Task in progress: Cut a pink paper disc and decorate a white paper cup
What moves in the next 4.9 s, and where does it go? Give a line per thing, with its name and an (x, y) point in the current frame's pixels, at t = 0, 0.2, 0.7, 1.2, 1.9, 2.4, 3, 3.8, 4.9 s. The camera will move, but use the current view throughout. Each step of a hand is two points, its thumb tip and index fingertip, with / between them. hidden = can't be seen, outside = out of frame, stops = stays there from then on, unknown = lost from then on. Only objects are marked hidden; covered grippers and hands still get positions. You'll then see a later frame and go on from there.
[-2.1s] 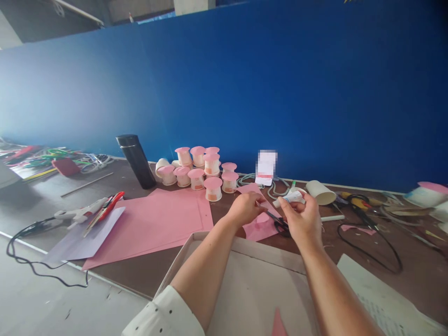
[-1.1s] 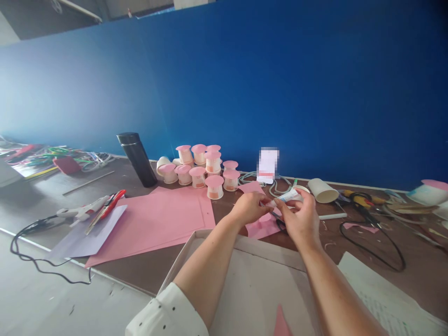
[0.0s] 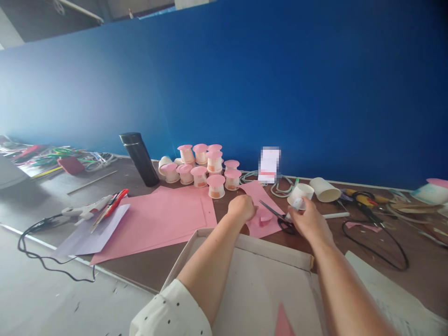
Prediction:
pink paper disc: (265, 215) (265, 215) (265, 215) (276, 188) (278, 189) (276, 189) (278, 189) (277, 190) (279, 193)
white glue tube: (293, 200) (294, 203) (304, 217) stops
left hand: (256, 207)/(252, 208) (256, 209)/(252, 209) (255, 210)/(252, 209) (252, 178)/(256, 187) (271, 189)/(268, 194) (268, 192)/(268, 195) (268, 193)/(270, 196) (274, 196)/(272, 198) (281, 202)/(273, 197)
right hand: (288, 205)/(299, 197) (288, 206)/(302, 200) (266, 213)/(274, 205) (286, 193)/(287, 192) (285, 193)/(287, 194) (282, 194)/(285, 197) (283, 194)/(285, 197) (283, 194)/(285, 198) (275, 196)/(277, 195)

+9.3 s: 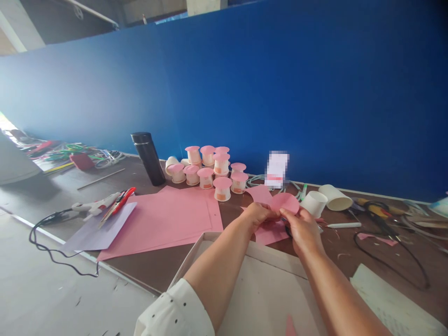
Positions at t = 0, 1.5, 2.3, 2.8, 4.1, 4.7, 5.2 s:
pink paper disc: (285, 203) (286, 203) (290, 199) (297, 205) (282, 204) stops
left hand: (285, 212)/(278, 213) (287, 212)/(278, 213) (276, 204)/(277, 201) (269, 204)/(271, 196) (279, 209)/(270, 212) (278, 214)/(270, 215) (278, 213)/(270, 215)
right hand: (280, 207)/(283, 205) (280, 205)/(284, 204) (279, 202)/(280, 196) (291, 202)/(294, 201) (279, 209)/(276, 205) (279, 212)/(276, 208) (280, 214)/(275, 209)

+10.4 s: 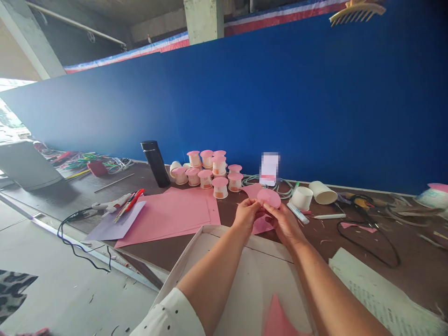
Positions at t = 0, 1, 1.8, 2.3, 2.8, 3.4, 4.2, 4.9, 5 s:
white paper cup: (302, 198) (302, 198) (302, 198) (302, 198) (302, 198) (302, 198) hidden (283, 187) (282, 190)
pink paper disc: (269, 198) (277, 195) (276, 196) (276, 197) (270, 194) (235, 197) stops
left hand: (265, 198)/(259, 203) (266, 194)/(268, 201) (275, 202)/(269, 206) (276, 202)/(270, 208) (270, 198)/(263, 203) (240, 199)/(237, 194) (253, 201)/(254, 200) (259, 198)/(261, 193) (259, 196)/(259, 191)
right hand: (264, 202)/(263, 196) (275, 199)/(276, 197) (273, 199)/(274, 197) (273, 199)/(274, 198) (285, 196)/(282, 196) (310, 201)/(320, 200) unknown

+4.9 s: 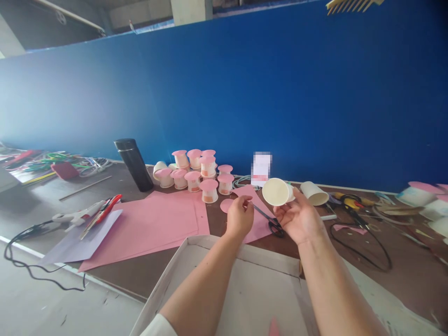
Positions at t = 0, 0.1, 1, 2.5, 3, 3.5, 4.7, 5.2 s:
white paper cup: (277, 192) (276, 195) (259, 202) (263, 209) (257, 204) (257, 206) (269, 208) (270, 208)
white marker pen: (328, 217) (328, 217) (328, 217) (309, 207) (302, 206) (298, 205) (335, 212) (280, 215)
left hand: (251, 204)/(253, 198) (252, 202)/(252, 196) (251, 202)/(249, 205) (258, 209)/(257, 210) (256, 212)/(257, 211) (255, 218)/(242, 204) (258, 209)/(258, 209) (263, 213)/(264, 213)
right hand: (292, 187)/(285, 189) (289, 190)/(282, 192) (278, 199)/(285, 187) (303, 214)/(309, 223) (279, 205)/(280, 204) (275, 202)/(273, 210) (312, 199)/(328, 194) (276, 212)/(279, 202)

